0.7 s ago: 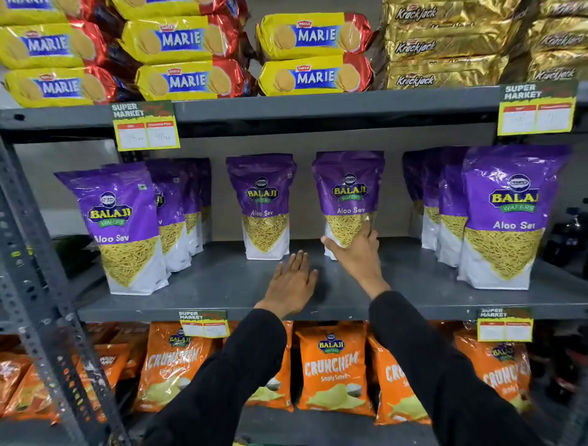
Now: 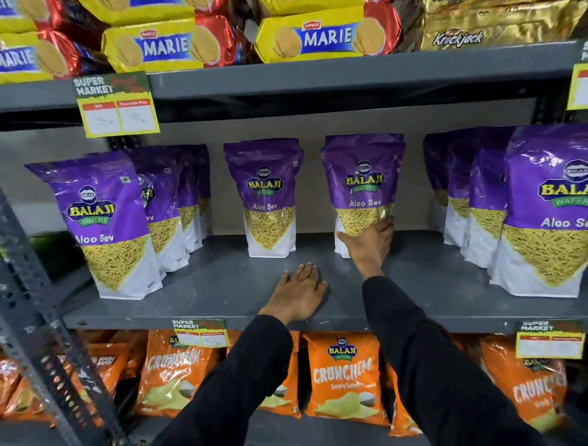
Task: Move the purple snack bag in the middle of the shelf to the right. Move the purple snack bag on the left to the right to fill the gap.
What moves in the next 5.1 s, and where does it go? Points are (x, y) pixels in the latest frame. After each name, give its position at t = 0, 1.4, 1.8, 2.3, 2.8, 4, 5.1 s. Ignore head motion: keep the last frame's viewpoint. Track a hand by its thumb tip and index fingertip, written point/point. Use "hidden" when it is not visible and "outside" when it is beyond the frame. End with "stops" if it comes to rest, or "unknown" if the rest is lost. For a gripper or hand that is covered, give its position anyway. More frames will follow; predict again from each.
purple Balaji Aloo Sev bag: (364, 193) (382, 215) (380, 213) (380, 213) (381, 213) (369, 215) (369, 215)
purple Balaji Aloo Sev bag: (266, 200) (266, 200) (266, 200) (266, 200) (266, 200) (267, 198) (245, 224)
left hand: (323, 281)/(314, 264) (325, 283)/(316, 269) (324, 283)/(316, 271) (324, 282)/(316, 271) (316, 282)/(309, 271) (215, 281)/(217, 264) (213, 281)/(215, 265)
right hand: (335, 235)/(392, 223) (351, 265)/(420, 248) (349, 263)/(418, 247) (350, 263)/(417, 247) (352, 271)/(420, 250) (240, 244)/(296, 227) (214, 289)/(280, 262)

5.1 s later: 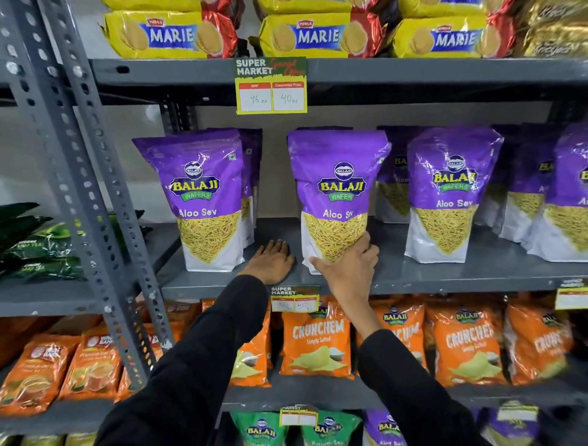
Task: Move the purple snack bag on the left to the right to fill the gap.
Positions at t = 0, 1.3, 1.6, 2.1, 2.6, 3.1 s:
right hand: (309, 259)/(366, 235) (304, 247)/(360, 230) (305, 248)/(359, 230) (303, 249)/(358, 230) (303, 249)/(359, 229) (303, 245)/(365, 223)

